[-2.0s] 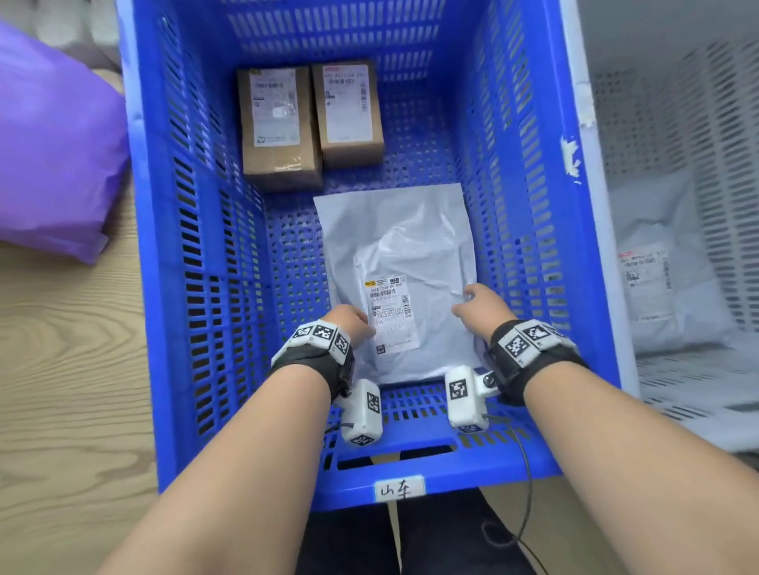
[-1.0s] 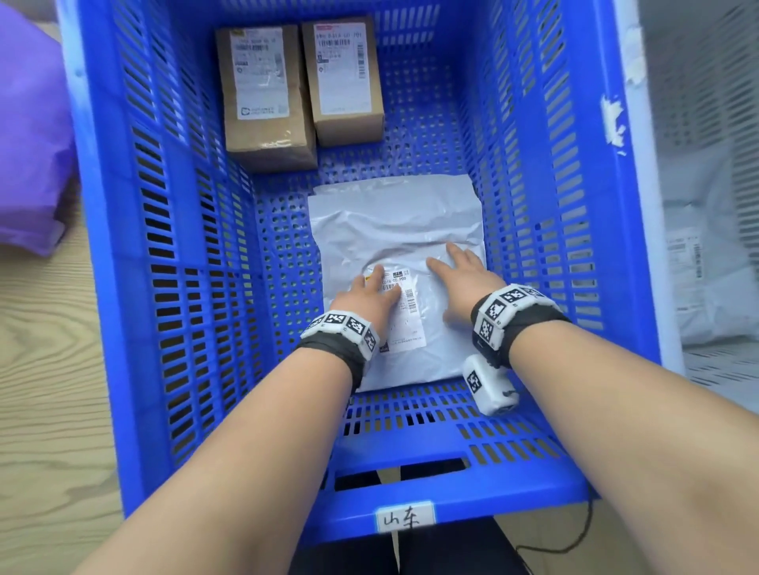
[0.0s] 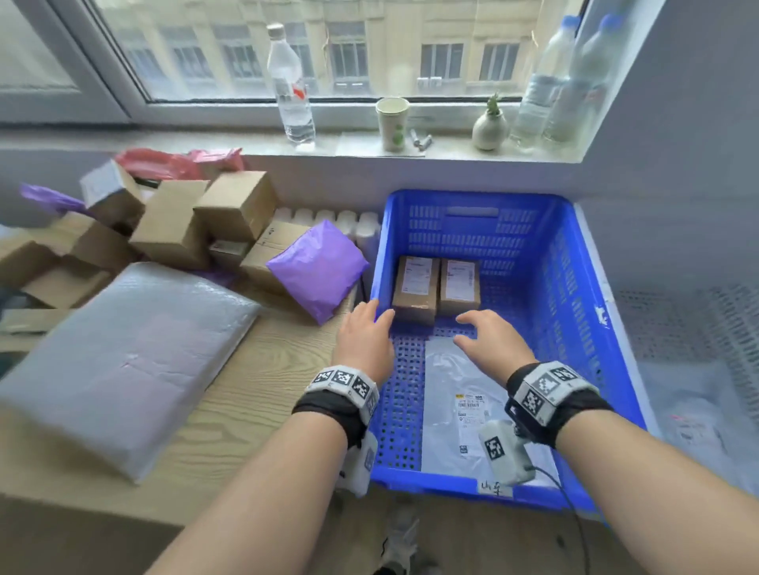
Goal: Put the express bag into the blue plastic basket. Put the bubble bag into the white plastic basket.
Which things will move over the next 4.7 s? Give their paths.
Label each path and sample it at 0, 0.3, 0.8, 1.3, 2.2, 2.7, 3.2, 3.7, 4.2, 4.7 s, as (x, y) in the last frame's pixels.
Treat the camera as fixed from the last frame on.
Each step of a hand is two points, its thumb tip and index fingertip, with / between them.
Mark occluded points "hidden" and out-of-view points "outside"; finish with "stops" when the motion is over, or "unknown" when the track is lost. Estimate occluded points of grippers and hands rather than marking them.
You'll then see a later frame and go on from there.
white bubble bag: (133, 358) (133, 358) (133, 358) (158, 357) (172, 358) (141, 319) (208, 340) (256, 383) (250, 399) (251, 408)
left hand: (385, 336)/(390, 304) (309, 366)/(307, 333) (52, 421)/(56, 386) outside (14, 389)/(0, 404) outside (44, 403)/(34, 421) (124, 451)/(148, 421) (138, 455)/(160, 416) (149, 457)/(155, 461)
right hand: (455, 334)/(457, 318) (392, 345)/(394, 325) (186, 383)/(201, 354) (123, 412)/(166, 376) (83, 425)/(137, 384) outside/(34, 411) (96, 444)/(100, 433) (205, 505)/(250, 470) (227, 510)/(256, 482) (256, 478)/(275, 460)

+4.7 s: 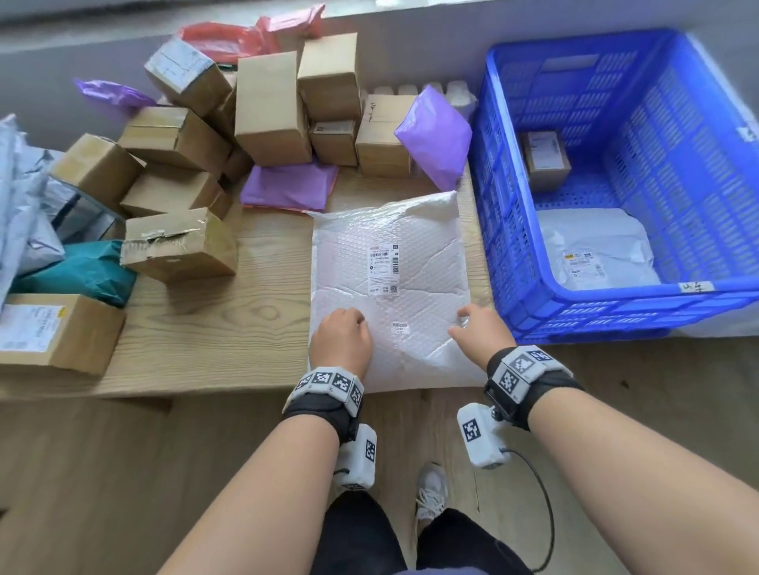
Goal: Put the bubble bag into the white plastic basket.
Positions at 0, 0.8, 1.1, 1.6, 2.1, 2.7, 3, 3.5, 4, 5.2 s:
white bubble bag: (391, 290) (384, 294) (382, 287) (395, 228) (434, 105) outside hidden outside outside outside
left hand: (359, 320)/(360, 326) (315, 287)/(309, 292) (302, 278)/(305, 281) (268, 215)/(264, 210) (206, 103)/(180, 78) outside outside outside (199, 15)/outside outside
right hand: (455, 327)/(458, 315) (459, 292)/(468, 289) (464, 285)/(466, 291) (505, 224)/(506, 223) (671, 91)/(653, 102) outside outside outside outside outside

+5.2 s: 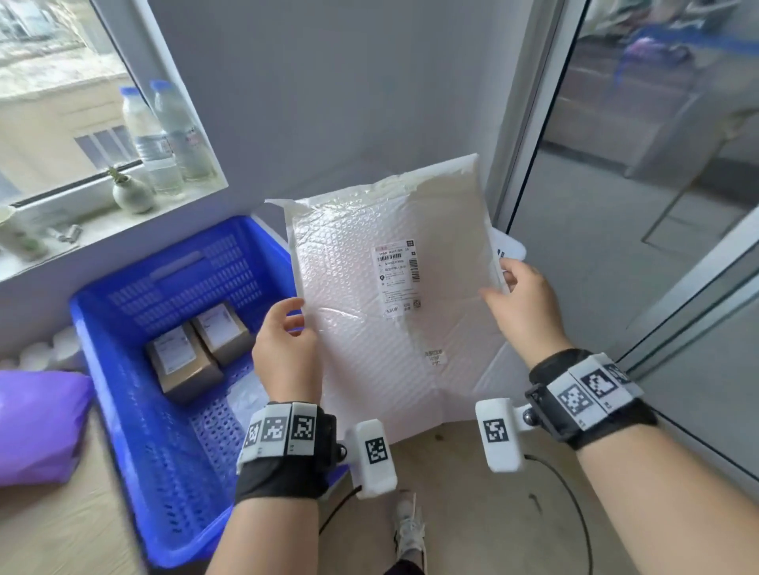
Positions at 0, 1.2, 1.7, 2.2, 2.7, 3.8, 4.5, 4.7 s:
white bubble bag: (397, 296) (403, 279) (412, 304) (412, 312) (415, 314) (414, 319) stops
left hand: (308, 314)/(306, 303) (385, 295)/(396, 286) (416, 312)/(398, 313) (418, 317)/(398, 284) (420, 316)/(403, 285) (428, 311)/(411, 288) (423, 306)/(422, 297) (416, 289)/(410, 279)
right hand: (490, 292)/(493, 276) (428, 239)/(432, 234) (435, 267)/(432, 257) (443, 299)/(420, 270) (441, 307)/(421, 277) (439, 316)/(422, 285) (443, 279)/(434, 273) (437, 267)/(428, 258)

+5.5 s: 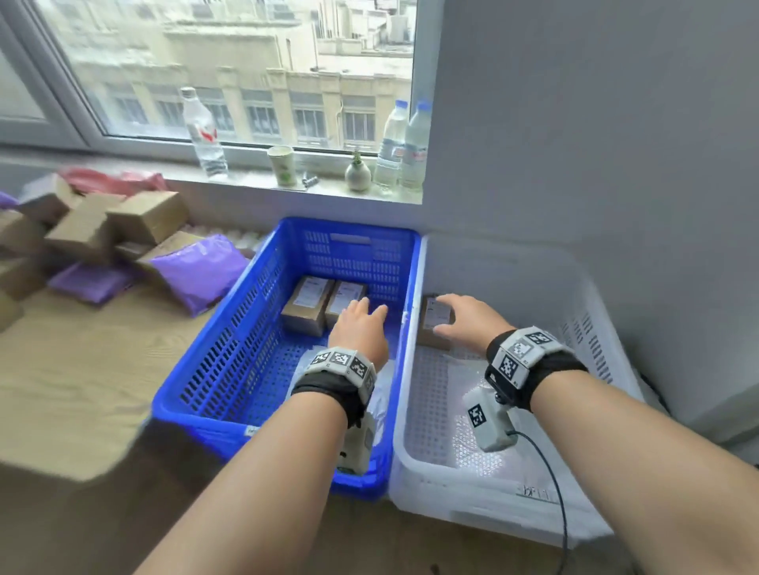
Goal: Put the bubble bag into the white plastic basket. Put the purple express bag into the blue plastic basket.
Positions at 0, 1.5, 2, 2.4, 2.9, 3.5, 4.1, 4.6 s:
purple express bag: (203, 270) (203, 270) (204, 269) (201, 266) (169, 249) (102, 207) (43, 227) (26, 177)
left hand: (377, 333)/(382, 303) (101, 285)/(111, 266) (136, 274)/(153, 268) (147, 269)/(147, 273) (106, 197)/(113, 199) (2, 187)/(4, 189) outside outside
right hand: (436, 328)/(438, 297) (162, 300)/(187, 282) (172, 302)/(205, 285) (167, 297)/(196, 285) (156, 236)/(156, 238) (79, 182)/(100, 168) outside outside

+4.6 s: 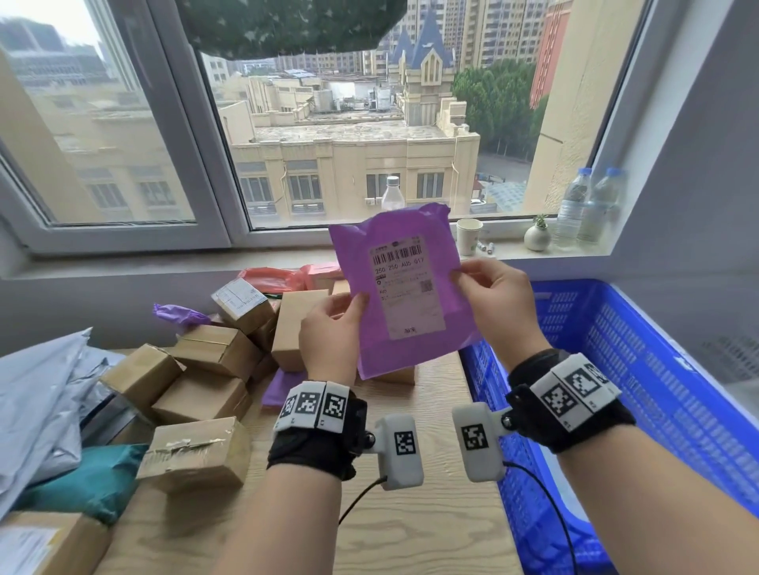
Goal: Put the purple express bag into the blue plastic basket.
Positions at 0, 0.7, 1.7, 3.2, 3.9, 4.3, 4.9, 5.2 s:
purple express bag: (404, 288) (419, 278) (420, 269) (631, 388) (689, 422) (634, 378) (579, 357) (573, 353)
left hand: (363, 288)/(358, 295) (371, 253)/(372, 260) (333, 220)/(350, 249) (571, 367)/(579, 372) (639, 415)/(650, 415) (602, 373)/(608, 371) (562, 358)/(569, 364) (558, 360)/(560, 361)
right hand: (455, 271)/(449, 269) (467, 240)/(458, 242) (489, 250)/(492, 257) (701, 404)/(718, 405) (752, 428)/(754, 412) (683, 384)/(678, 365) (622, 358)/(599, 338) (606, 359)/(598, 357)

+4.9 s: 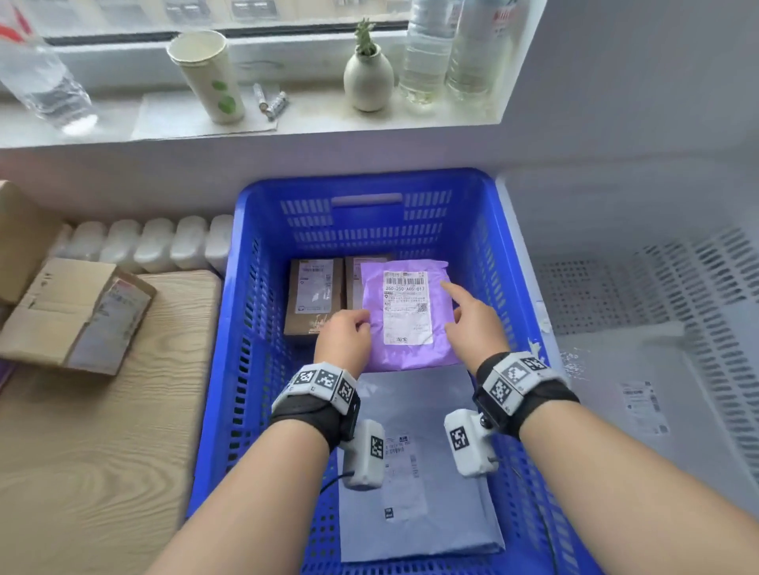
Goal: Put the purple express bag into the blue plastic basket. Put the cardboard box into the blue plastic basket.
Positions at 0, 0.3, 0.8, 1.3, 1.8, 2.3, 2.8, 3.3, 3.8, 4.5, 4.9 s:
purple express bag: (407, 313) (426, 286) (423, 291) (420, 296) (421, 299) (422, 298) (414, 314) stops
left hand: (360, 329)/(368, 337) (388, 307)/(396, 306) (399, 313)/(404, 298) (405, 310)/(403, 296) (412, 313)/(413, 286) (411, 311)/(414, 280) (395, 323)/(406, 277) (269, 365)/(255, 303) outside outside outside
right hand: (458, 325)/(441, 284) (458, 306)/(453, 298) (447, 308)/(448, 302) (440, 309)/(439, 324) (432, 308)/(432, 284) (439, 306)/(437, 288) (447, 329)/(449, 299) (376, 352)/(396, 324) (137, 450)/(194, 396) outside outside

